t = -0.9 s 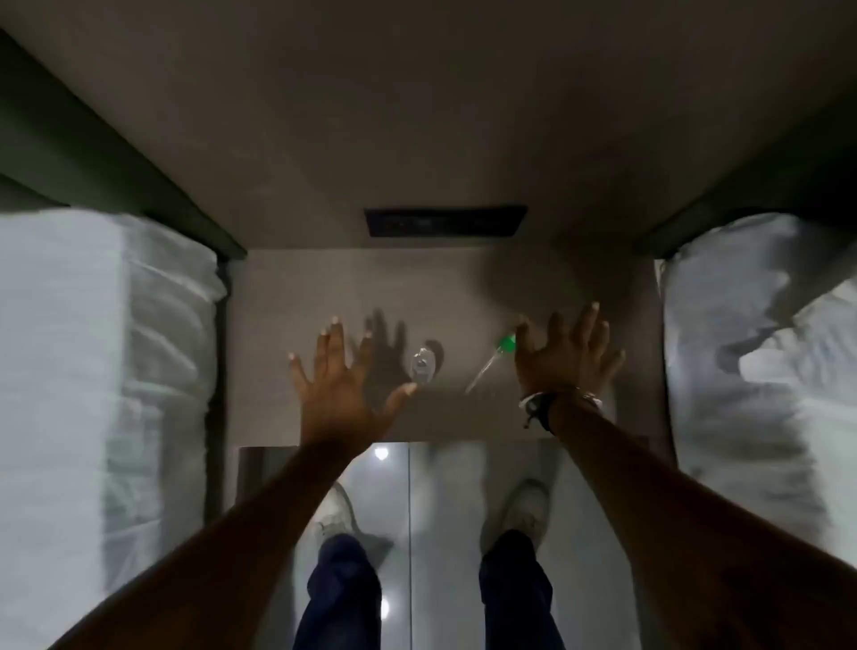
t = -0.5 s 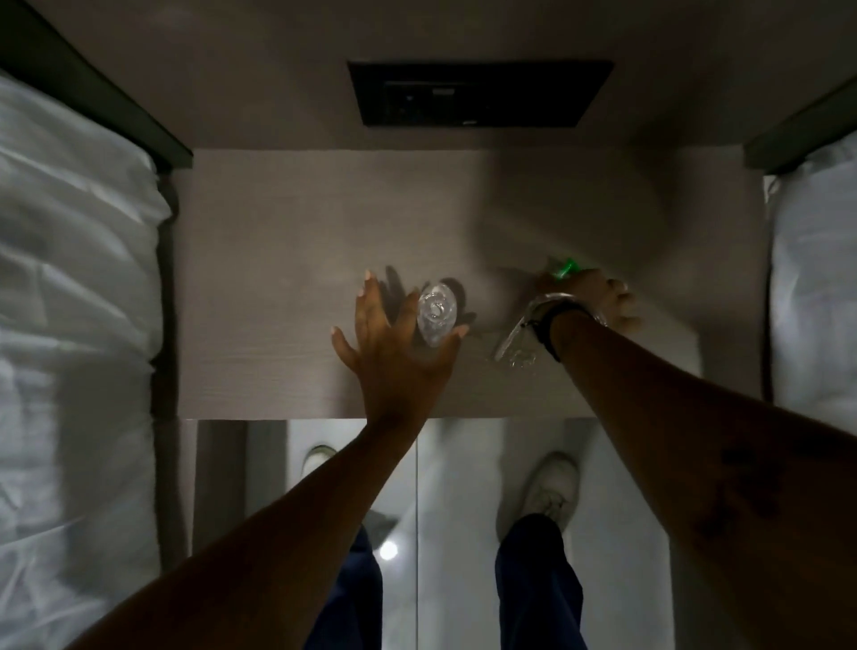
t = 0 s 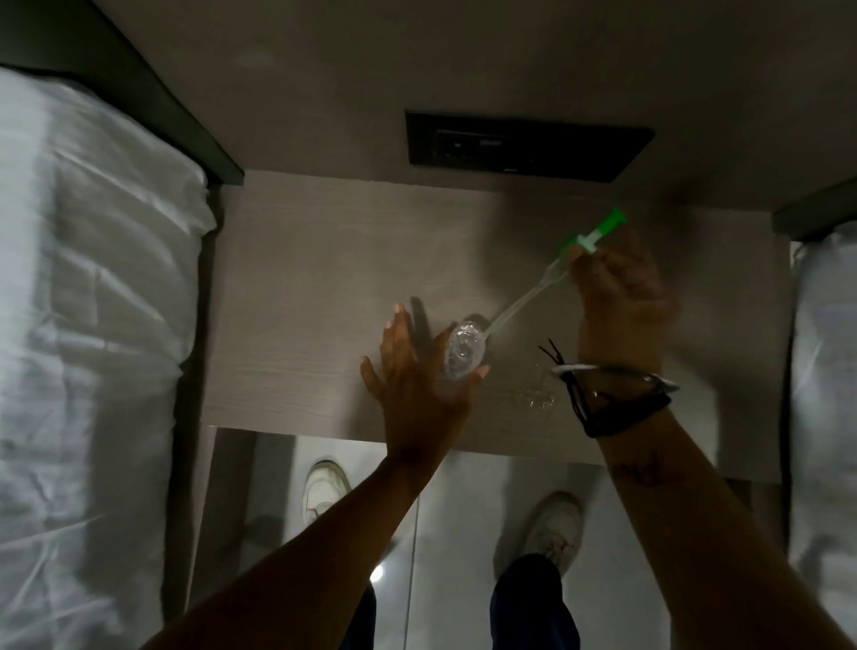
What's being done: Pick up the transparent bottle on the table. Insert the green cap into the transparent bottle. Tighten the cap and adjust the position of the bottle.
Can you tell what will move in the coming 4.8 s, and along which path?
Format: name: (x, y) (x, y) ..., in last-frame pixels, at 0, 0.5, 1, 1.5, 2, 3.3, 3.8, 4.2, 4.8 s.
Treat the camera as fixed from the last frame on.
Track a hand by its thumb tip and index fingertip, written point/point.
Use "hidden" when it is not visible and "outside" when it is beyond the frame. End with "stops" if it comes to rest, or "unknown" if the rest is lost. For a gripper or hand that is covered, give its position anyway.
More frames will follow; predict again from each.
small transparent bottle: (465, 348) (464, 349) (459, 356) (456, 364) (460, 354) (451, 365) (450, 365) (452, 361) (455, 353)
green pump cap with tube: (578, 247) (551, 270) (481, 321) (474, 341) (470, 349) (476, 342) (472, 338) (474, 337) (472, 329)
left hand: (487, 365)/(435, 303) (482, 369)/(447, 324) (478, 367)/(450, 329) (479, 364)/(450, 327) (481, 368)/(447, 328) (482, 364)/(420, 312) (477, 355)/(440, 315) (482, 362)/(439, 318) (478, 360)/(450, 326)
right hand: (570, 244)/(574, 252) (542, 275)/(567, 255) (469, 339)/(485, 316) (465, 357)/(475, 331) (442, 370)/(470, 314) (437, 362)/(478, 318) (442, 358)/(481, 290) (436, 350)/(466, 285) (460, 350)/(457, 315)

